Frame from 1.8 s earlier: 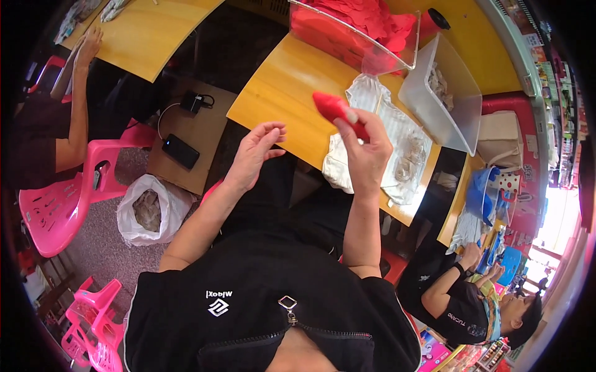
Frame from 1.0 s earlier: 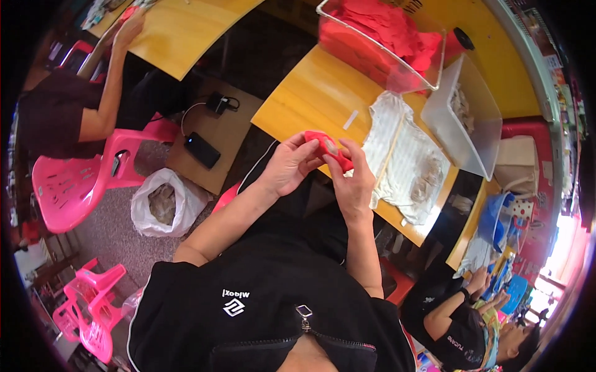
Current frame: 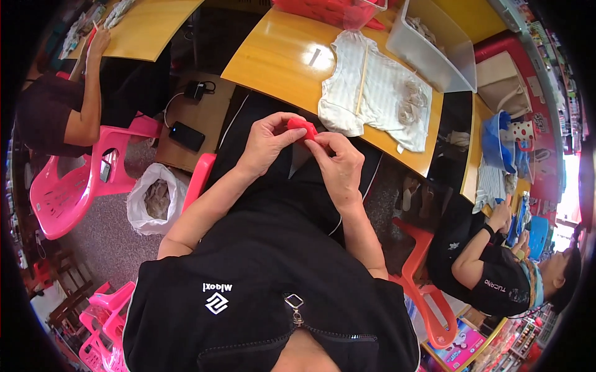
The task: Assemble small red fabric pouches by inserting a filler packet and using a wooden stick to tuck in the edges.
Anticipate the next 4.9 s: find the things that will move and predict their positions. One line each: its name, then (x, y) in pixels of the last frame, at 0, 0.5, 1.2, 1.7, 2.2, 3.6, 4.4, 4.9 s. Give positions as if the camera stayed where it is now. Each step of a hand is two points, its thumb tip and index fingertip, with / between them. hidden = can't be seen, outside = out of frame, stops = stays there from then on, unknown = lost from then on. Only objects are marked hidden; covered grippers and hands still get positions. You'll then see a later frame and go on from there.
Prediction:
small red fabric pouch: (301, 128) (306, 144) (304, 144) (307, 148) (306, 155) (304, 79) (282, 75) (290, 71)
left hand: (302, 129)/(305, 122) (304, 143)/(308, 132) (300, 142)/(304, 131) (298, 137)/(304, 129) (301, 144)/(307, 137) (261, 106)/(268, 107) (274, 78)/(268, 61) (271, 97)/(276, 90)
right hand: (311, 142)/(318, 138) (312, 152)/(309, 144) (308, 150)/(310, 144) (324, 142)/(322, 136) (316, 150)/(319, 141) (309, 75)/(314, 76) (290, 62)/(291, 64) (307, 76)/(307, 74)

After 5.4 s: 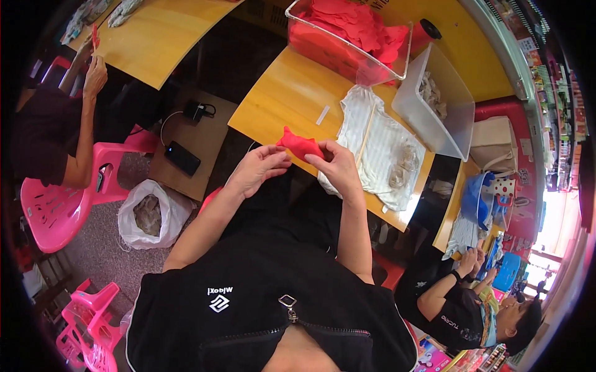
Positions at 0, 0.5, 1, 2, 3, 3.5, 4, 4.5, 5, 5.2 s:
small red fabric pouch: (301, 146) (300, 156) (305, 131) (299, 152) (301, 165) (300, 138) (290, 141) (291, 165) (292, 158) (297, 161)
left hand: (282, 155)/(286, 153) (271, 143)/(289, 146) (258, 159)/(270, 160) (284, 156)/(288, 141) (285, 160)/(288, 151) (258, 151)/(264, 149) (262, 148)/(267, 147) (285, 162)/(285, 156) (272, 145)/(282, 148) (264, 142)/(280, 153)
right hand: (309, 156)/(314, 150) (304, 155)/(304, 149) (312, 131)/(316, 130) (302, 152)/(305, 148) (295, 168)/(296, 156) (303, 131)/(307, 132) (298, 135)/(300, 134) (290, 144)/(289, 149) (291, 158)/(292, 151) (301, 160)/(298, 154)

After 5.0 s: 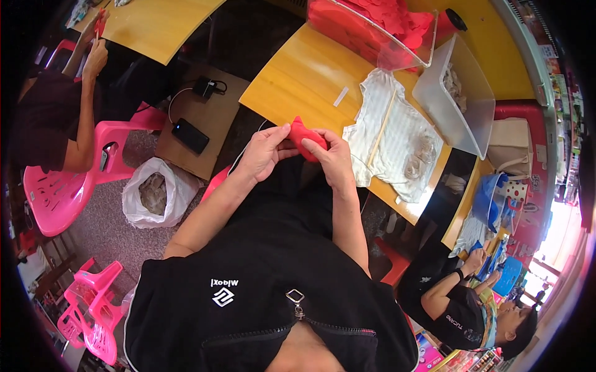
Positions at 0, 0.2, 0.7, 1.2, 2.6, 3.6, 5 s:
small red fabric pouch: (306, 140) (311, 144) (298, 149) (296, 156) (312, 118) (322, 109) (302, 138)
left hand: (286, 125)/(295, 129) (277, 122)/(293, 134) (281, 118)/(280, 129) (287, 128)/(287, 142) (276, 136)/(282, 141) (259, 120)/(273, 119) (296, 135)/(297, 124)
right hand: (305, 141)/(306, 133) (316, 143)/(313, 137) (299, 153)/(301, 145) (296, 159)/(298, 152) (320, 117)/(325, 108) (323, 108)/(324, 112) (312, 149)/(316, 139)

